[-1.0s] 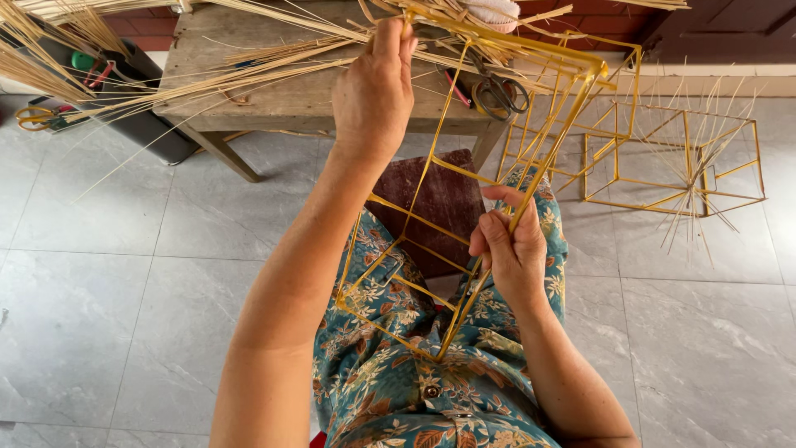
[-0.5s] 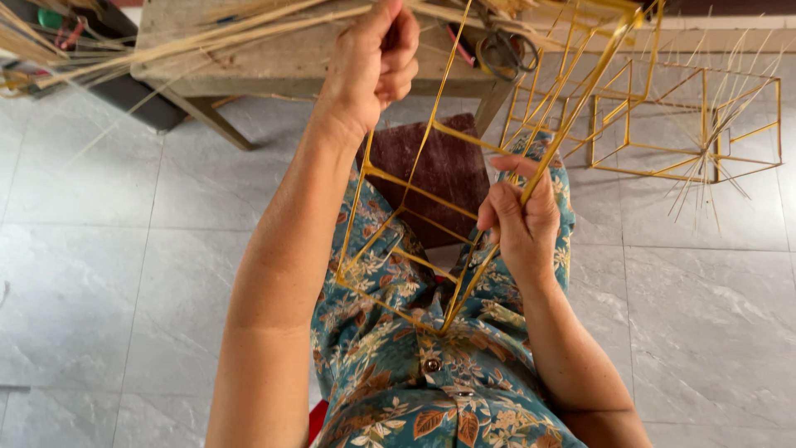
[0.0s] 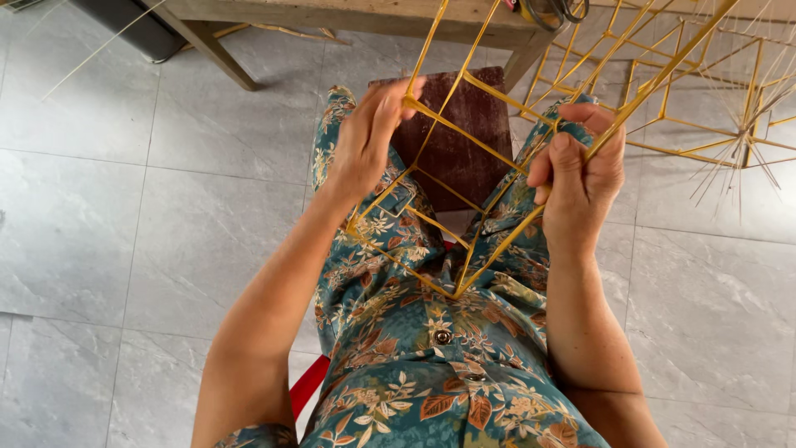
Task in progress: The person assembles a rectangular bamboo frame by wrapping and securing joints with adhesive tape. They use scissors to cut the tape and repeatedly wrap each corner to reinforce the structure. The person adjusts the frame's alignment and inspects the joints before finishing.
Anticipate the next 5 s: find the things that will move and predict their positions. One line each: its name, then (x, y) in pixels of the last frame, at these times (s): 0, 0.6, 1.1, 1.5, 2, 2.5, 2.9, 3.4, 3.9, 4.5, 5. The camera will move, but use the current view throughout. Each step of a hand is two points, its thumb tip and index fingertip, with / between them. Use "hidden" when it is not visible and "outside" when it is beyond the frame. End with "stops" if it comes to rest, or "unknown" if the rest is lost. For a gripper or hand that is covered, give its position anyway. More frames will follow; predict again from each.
rectangular bamboo frame wrapped in yellow tape: (498, 118) (500, 104) (506, 88) (497, 127) (500, 106) (481, 97) (477, 98) (488, 92) (484, 94) (468, 97) (463, 100)
left hand: (389, 99)/(416, 85) (363, 187)/(375, 215) (280, 117)/(317, 143) (267, 20)/(305, 50) (302, 102)/(331, 97) (343, 104)/(329, 77) (333, 110)/(343, 101) (323, 103)/(337, 92) (335, 110)/(346, 101) (326, 117)/(336, 106) (310, 112)/(316, 101)
right hand: (562, 128)/(566, 115) (578, 90)/(575, 81) (574, 123)/(574, 60) (538, 137)/(518, 131) (504, 86)/(486, 80) (492, 81)/(480, 76) (474, 93)/(473, 77) (540, 132)/(516, 102) (608, 146)/(567, 135) (458, 114)/(447, 107) (457, 119)/(447, 108)

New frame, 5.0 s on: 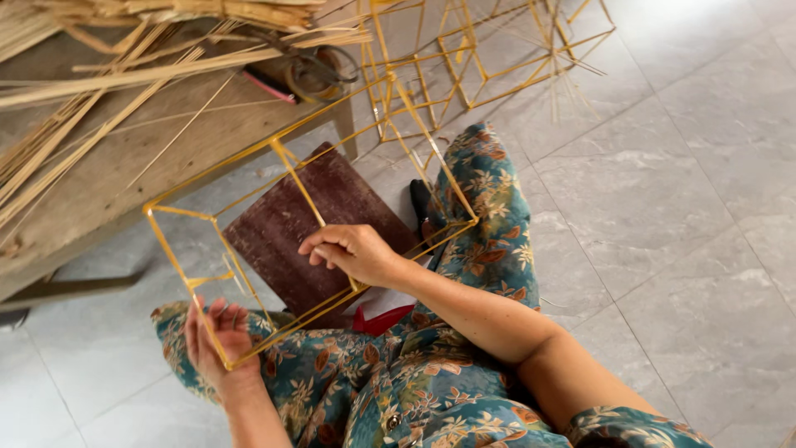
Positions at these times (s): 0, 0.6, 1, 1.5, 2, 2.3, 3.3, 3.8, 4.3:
rectangular bamboo frame wrapped in yellow tape: (317, 218) (295, 221) (298, 223) (350, 197) (398, 153) (388, 161) stops
left hand: (199, 318)/(200, 300) (181, 333)/(193, 307) (189, 342)/(200, 313) (231, 333)/(239, 318) (122, 360)/(126, 340) (51, 364)/(56, 348) outside unknown
right hand: (319, 252)/(305, 249) (321, 243)/(309, 244) (325, 241)/(312, 243) (332, 238)/(320, 237) (271, 213)/(262, 212) (47, 217)/(26, 210) outside (13, 134)/(12, 104) (2, 134)/(4, 103)

